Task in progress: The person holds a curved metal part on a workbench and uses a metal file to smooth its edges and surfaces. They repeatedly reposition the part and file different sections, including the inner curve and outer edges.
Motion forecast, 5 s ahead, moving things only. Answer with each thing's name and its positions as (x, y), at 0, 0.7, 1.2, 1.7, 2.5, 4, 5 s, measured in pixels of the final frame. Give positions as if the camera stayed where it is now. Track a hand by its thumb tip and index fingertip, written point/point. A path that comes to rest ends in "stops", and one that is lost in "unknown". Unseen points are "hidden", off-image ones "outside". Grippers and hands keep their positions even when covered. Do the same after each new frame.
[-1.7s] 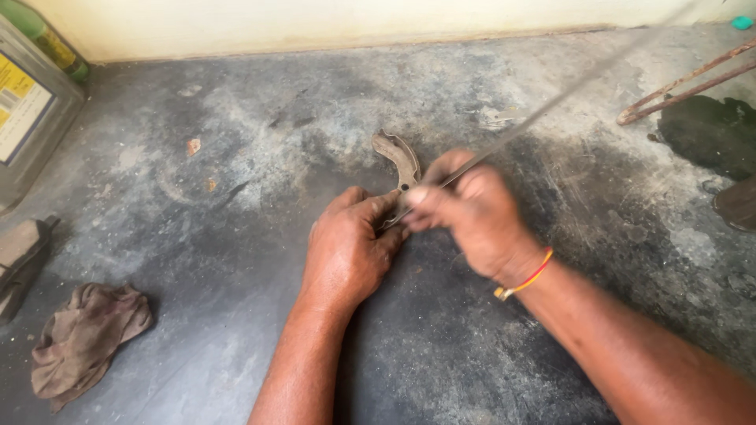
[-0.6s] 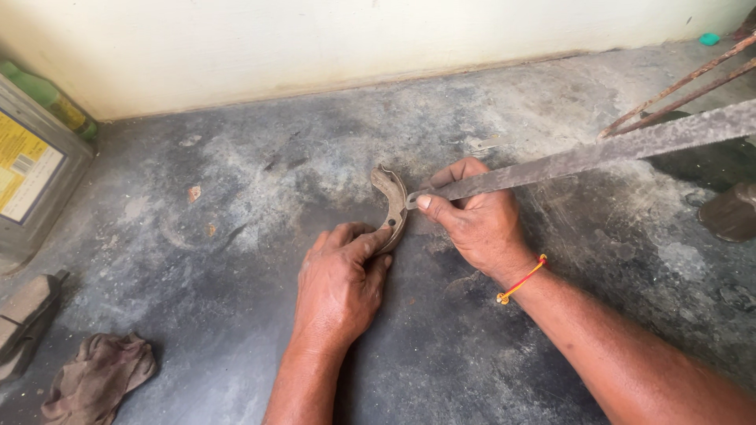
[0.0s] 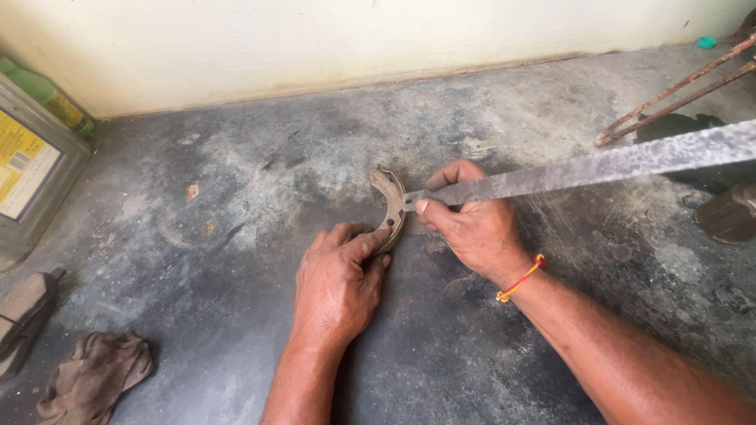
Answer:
long flat hacksaw blade: (591, 169) (590, 187) (587, 193) (586, 206) (571, 198) (598, 200) (593, 208)
right hand: (422, 204)/(430, 192) (417, 207)/(421, 194) (421, 206)/(424, 196) (417, 213)/(420, 205) (422, 209)/(426, 201) (424, 203)/(417, 193) (422, 205)/(417, 195)

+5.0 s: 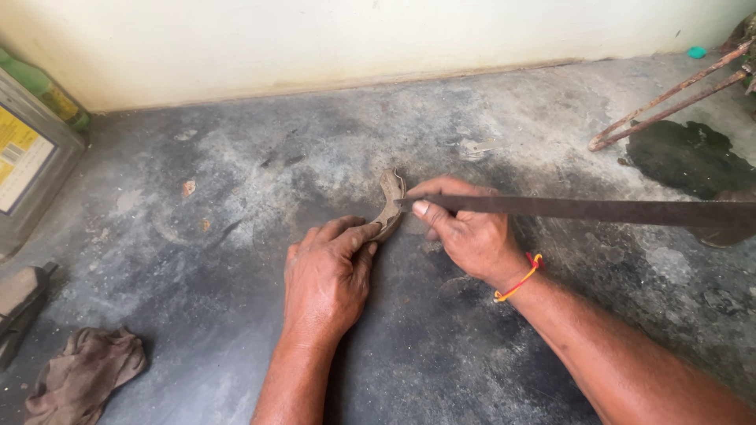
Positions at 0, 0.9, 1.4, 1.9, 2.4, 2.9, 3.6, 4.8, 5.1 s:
curved metal brake shoe: (391, 208) (394, 206) (392, 199) (395, 195) (392, 196) (393, 191) (394, 190) (401, 204) (401, 202)
long flat hacksaw blade: (585, 209) (566, 195) (570, 206) (558, 200) (568, 198) (575, 194) (576, 196) (583, 181) (588, 183)
left hand: (373, 246)/(378, 227) (379, 250)/(375, 223) (380, 204)/(363, 177) (393, 216)/(387, 201) (398, 236)/(387, 199) (401, 235)/(389, 202) (397, 232)/(387, 202) (390, 249)/(391, 224) (398, 238)/(391, 227)
right hand: (418, 204)/(412, 194) (419, 196)/(416, 189) (417, 202)/(414, 190) (421, 197)/(416, 185) (418, 196)/(412, 185) (419, 199)/(414, 190) (421, 205)/(413, 197) (432, 187)/(428, 178) (427, 190)/(423, 182)

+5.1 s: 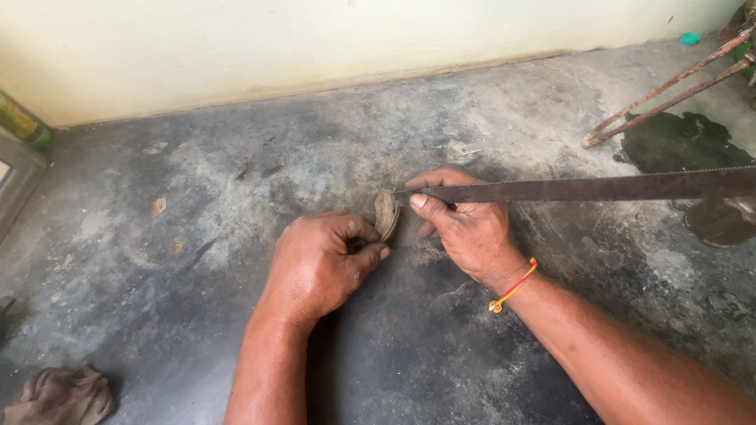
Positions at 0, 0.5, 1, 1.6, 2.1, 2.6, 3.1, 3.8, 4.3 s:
curved metal brake shoe: (386, 216) (386, 216) (387, 213) (386, 227) (385, 230) (375, 227) (368, 226) (362, 219) (327, 244)
long flat hacksaw blade: (585, 189) (579, 187) (588, 182) (582, 183) (583, 184) (589, 186) (580, 187) (568, 186) (539, 183)
left hand: (385, 255)/(376, 243) (384, 251)/(378, 242) (393, 240)/(376, 224) (363, 214)/(370, 205) (378, 262)/(383, 219) (360, 251)/(366, 212) (357, 248)/(357, 207) (353, 242)/(351, 202) (349, 208)/(334, 185)
right hand: (414, 201)/(410, 192) (414, 202)/(410, 192) (431, 190)/(428, 182) (427, 191)/(425, 183) (428, 189)/(427, 181) (433, 186)/(430, 178) (431, 187)/(429, 178) stops

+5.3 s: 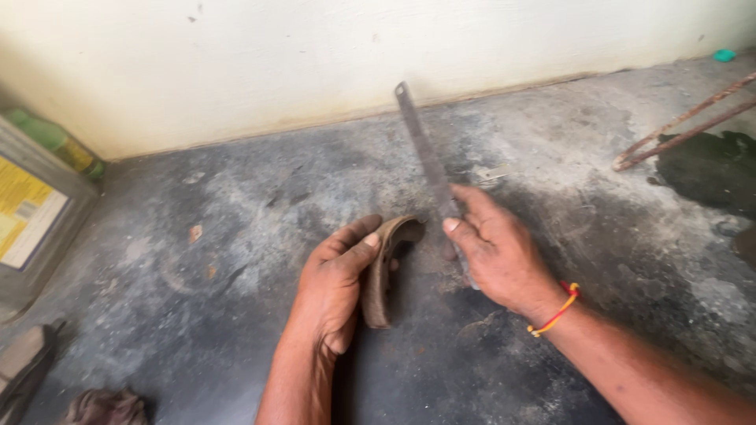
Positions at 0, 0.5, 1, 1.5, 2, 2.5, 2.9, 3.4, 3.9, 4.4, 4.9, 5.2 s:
curved metal brake shoe: (382, 262) (385, 249) (392, 258) (387, 256) (392, 261) (390, 263) (392, 262) (394, 248) stops
long flat hacksaw blade: (433, 175) (410, 171) (406, 170) (381, 227) (395, 178) (383, 184) (400, 169) (399, 160) (414, 171) (408, 174) stops
left hand: (376, 237)/(382, 219) (376, 234)/(388, 208) (384, 236)/(399, 215) (373, 232)/(395, 215) (383, 236)/(395, 221) (384, 235)/(400, 218) (382, 236)/(398, 221) (376, 235)/(377, 219) (407, 282)/(400, 277) (451, 300)/(434, 282) (473, 313)/(441, 286) (485, 318)/(442, 286)
right hand: (447, 225)/(446, 193) (439, 231)/(437, 194) (442, 226)/(435, 194) (418, 271)/(404, 236) (435, 240)/(429, 209) (433, 247)/(427, 216) (439, 237)/(437, 216) (441, 226)/(436, 199) (443, 223)/(430, 214) (444, 228)/(433, 222) stops

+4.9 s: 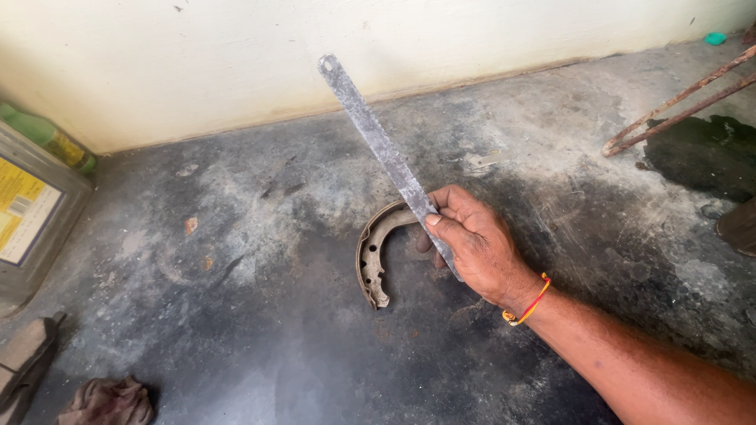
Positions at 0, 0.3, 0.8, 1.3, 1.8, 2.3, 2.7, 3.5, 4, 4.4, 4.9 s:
curved metal brake shoe: (371, 236) (371, 236) (371, 236) (371, 236) (386, 238) (391, 233) (388, 232) (390, 233) (387, 227) stops
long flat hacksaw blade: (392, 163) (391, 163) (389, 164) (403, 160) (404, 157) hidden hidden (411, 182) (397, 174) (386, 168) (382, 166)
left hand: (457, 298)/(426, 273) (469, 303)/(428, 272) (470, 298)/(417, 262) (400, 262)/(335, 245) (388, 286)/(363, 234) (400, 275)/(367, 227) (399, 270)/(363, 226) (400, 266)/(367, 222) stops
right hand: (431, 219)/(419, 214) (428, 219)/(417, 214) (430, 219)/(418, 215) (435, 215)/(426, 209) (434, 219)/(432, 196) (420, 232)/(410, 198) (423, 230)/(411, 201) (435, 214)/(425, 181) (428, 237)/(419, 202) (431, 225)/(422, 192) (417, 252)/(411, 213)

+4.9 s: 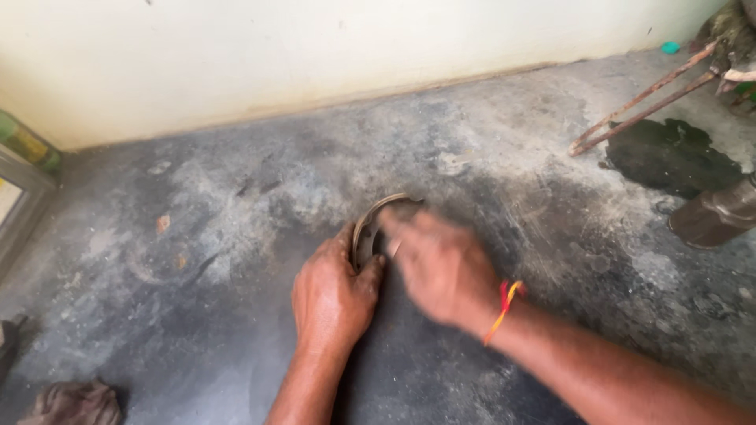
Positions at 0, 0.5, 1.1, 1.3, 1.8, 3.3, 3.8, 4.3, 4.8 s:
curved metal brake shoe: (365, 224) (367, 223) (363, 213) (364, 214) (363, 216) (370, 211) (366, 214) (372, 207) (374, 211)
long flat hacksaw blade: (364, 167) (360, 165) (311, 216) hidden hidden hidden (367, 178) hidden hidden
left hand: (381, 261)/(350, 220) (388, 275)/(346, 217) (371, 263)/(344, 220) stops
right hand: (398, 249)/(392, 213) (404, 217)/(395, 193) (385, 267)/(372, 240) (396, 230)/(383, 209) (393, 227)/(380, 204) (391, 239)/(380, 221) (396, 217)/(389, 194) (385, 268)/(375, 242) (381, 261)/(371, 239)

